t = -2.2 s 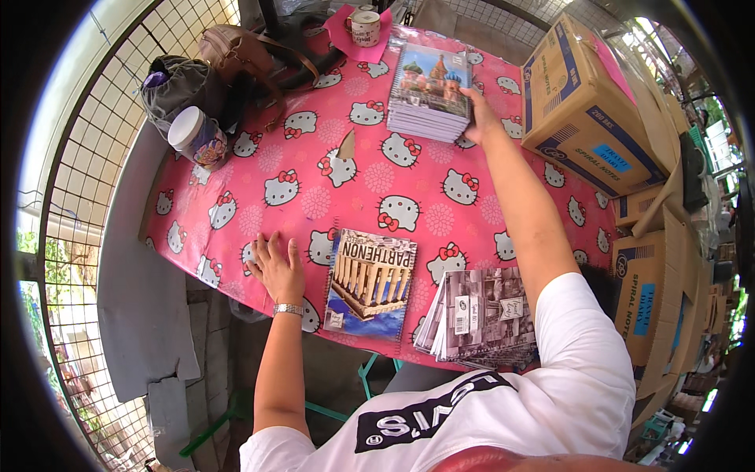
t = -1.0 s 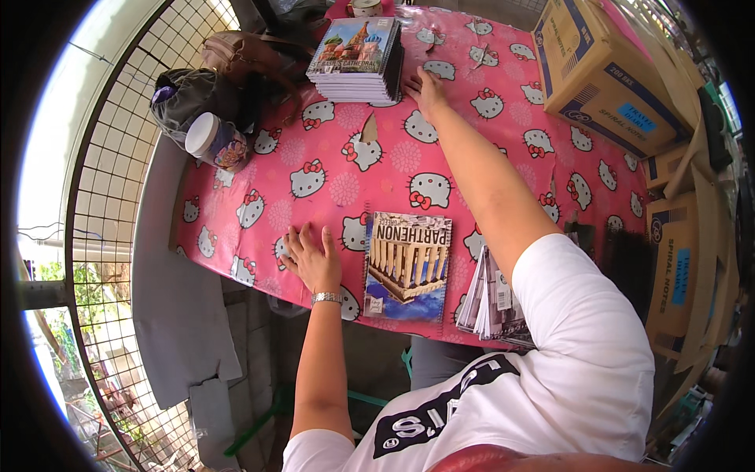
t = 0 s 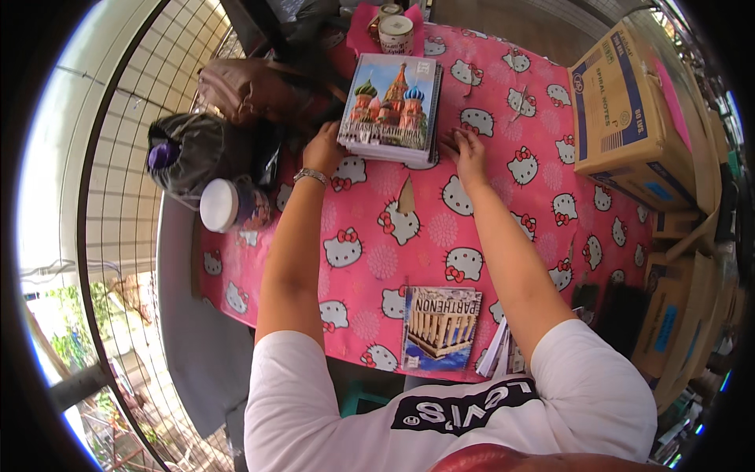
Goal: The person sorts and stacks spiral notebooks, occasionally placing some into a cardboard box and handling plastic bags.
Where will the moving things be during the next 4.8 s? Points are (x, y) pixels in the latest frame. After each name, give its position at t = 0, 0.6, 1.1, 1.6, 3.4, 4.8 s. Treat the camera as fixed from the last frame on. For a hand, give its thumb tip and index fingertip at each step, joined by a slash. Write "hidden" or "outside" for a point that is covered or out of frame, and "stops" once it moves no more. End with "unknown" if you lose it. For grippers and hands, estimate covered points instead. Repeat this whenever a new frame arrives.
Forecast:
brown leather handbag: (248, 91) (248, 91) (248, 91) (256, 78) (195, 256) (195, 256)
left hand: (339, 143)/(340, 128) (339, 91)/(344, 96) (349, 120)/(363, 113) (281, 62)/(238, 63) (254, 220)/(207, 220) (345, 105)/(351, 109)
right hand: (457, 131)/(451, 127) (443, 85)/(428, 102) (419, 99)/(409, 103) (427, 95)/(415, 103) (424, 90)/(414, 97) (431, 73)/(417, 85)

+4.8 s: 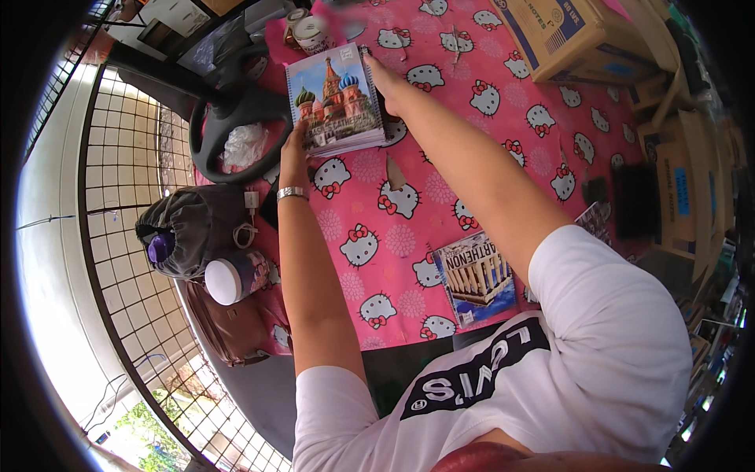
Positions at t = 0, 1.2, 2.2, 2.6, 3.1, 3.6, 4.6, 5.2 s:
black smartphone: (270, 209) (281, 289) (287, 305) stops
Parthenon notebook with gray back: (593, 219) (593, 219) (593, 219) (593, 219) (593, 219) (593, 219) (593, 219) (598, 267)
black spiral binding coil: hidden hidden hidden hidden hidden hidden (633, 218) (625, 247)
left hand: (297, 120)/(305, 121) (299, 297)/(275, 292) (292, 184)/(294, 175) (428, 308)/(407, 307) (443, 295)/(409, 314) (474, 296)/(448, 307) (438, 289)/(416, 280) (575, 278)/(584, 264)
right hand: (360, 54)/(353, 70) (371, 53)/(352, 68) (427, 101)/(417, 82) (646, 149)/(639, 129) (608, 189)/(614, 177) (633, 173)/(632, 163) (634, 222)/(635, 215) (624, 256)/(626, 244)

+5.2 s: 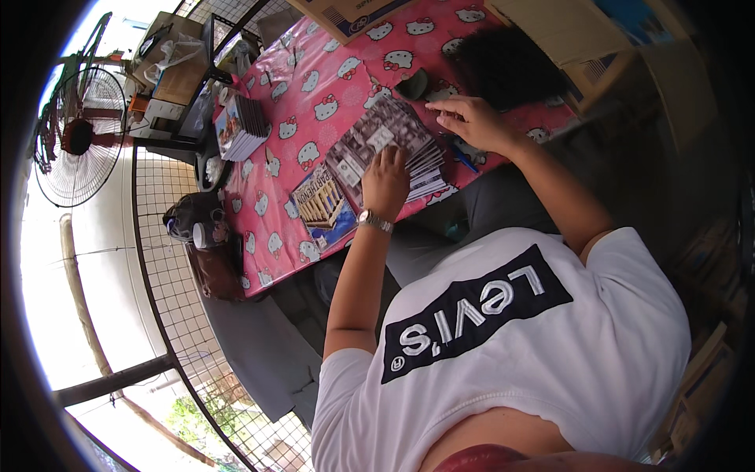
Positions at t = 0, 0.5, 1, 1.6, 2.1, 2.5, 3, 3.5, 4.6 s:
Parthenon notebook with gray back: (375, 140) (365, 128) (372, 125) (371, 127) (372, 146) (387, 143) (384, 138) (382, 143) (384, 145)
dark green rubber pad: (412, 86) (412, 86) (412, 86) (412, 86) (440, 92) (410, 111) (395, 118) (374, 110) (354, 121)
black spiral binding coil: (427, 106) (389, 108) (397, 113) (400, 123) (407, 140) (420, 137) (420, 134) (434, 132) (409, 135)
left hand: (407, 170)/(403, 152) (356, 133)/(357, 118) (384, 126)/(369, 121) (392, 143)/(390, 124) (385, 152)/(367, 140) (400, 149)/(378, 139) (397, 147)/(372, 132) (375, 147)/(353, 134) (349, 152)/(333, 143)
right hand: (439, 117)/(427, 103) (398, 110)/(384, 99) (408, 112)/(398, 108) (407, 121)/(391, 109) (407, 92)/(404, 77) (411, 125)/(388, 130) (403, 125)/(379, 126) (371, 124)/(357, 126) (347, 113)/(332, 126)

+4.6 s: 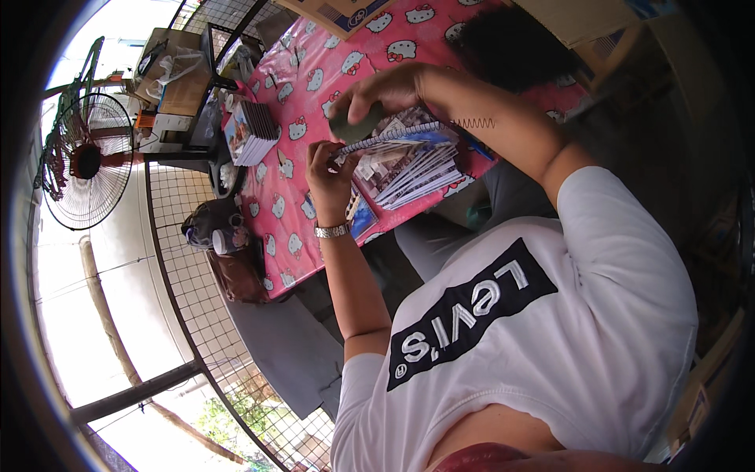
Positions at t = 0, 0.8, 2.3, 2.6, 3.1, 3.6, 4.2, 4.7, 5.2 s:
Parthenon notebook with gray back: (392, 142) (375, 143) (368, 127) (356, 137) (324, 213) (320, 212) (327, 202) stops
dark green rubber pad: (354, 123) (375, 82) (463, 79) stops
blue-handled pliers: (475, 143) (475, 143) (364, 178) (373, 174) (473, 135) stops
black spiral binding coil: (415, 130) (377, 120) (356, 102) (355, 109) (325, 203) (294, 223) (320, 212) (316, 216) (315, 226)
left hand: (356, 152)/(338, 145) (343, 142)/(334, 141) (342, 157)/(334, 145) (330, 170)/(319, 159) (285, 198)/(288, 195) (308, 254)/(304, 255) (340, 223)/(330, 225) (336, 227)/(325, 227) (337, 234)/(326, 231)
right hand: (346, 115)/(333, 129) (385, 87)/(386, 70) (382, 181)/(357, 149) (387, 179)/(370, 155) (483, 149)/(473, 126) (460, 158)/(457, 150) (358, 238)/(363, 209) (357, 236)/(361, 213) (442, 56)/(442, 50)

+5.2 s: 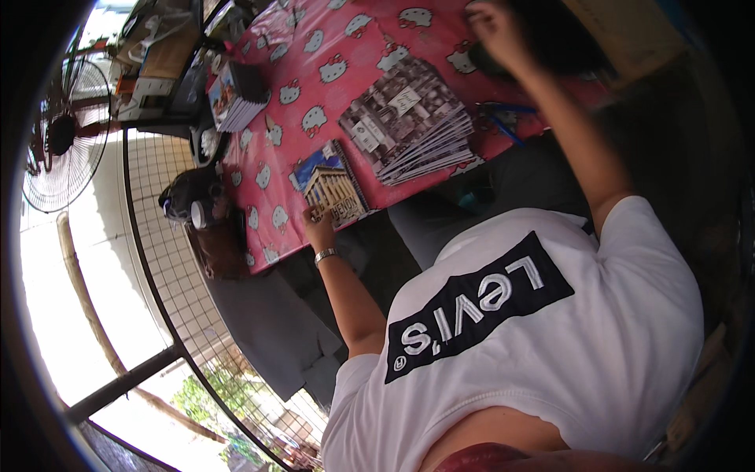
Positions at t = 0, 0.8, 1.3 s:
Parthenon notebook with gray back: (399, 112) (418, 98) (403, 89)
left hand: (330, 204)/(318, 201) (391, 118)/(395, 96) (403, 89)/(393, 80)
right hand: (471, 30)/(472, 24) (489, 32)/(477, 18) (438, 75)/(426, 65)

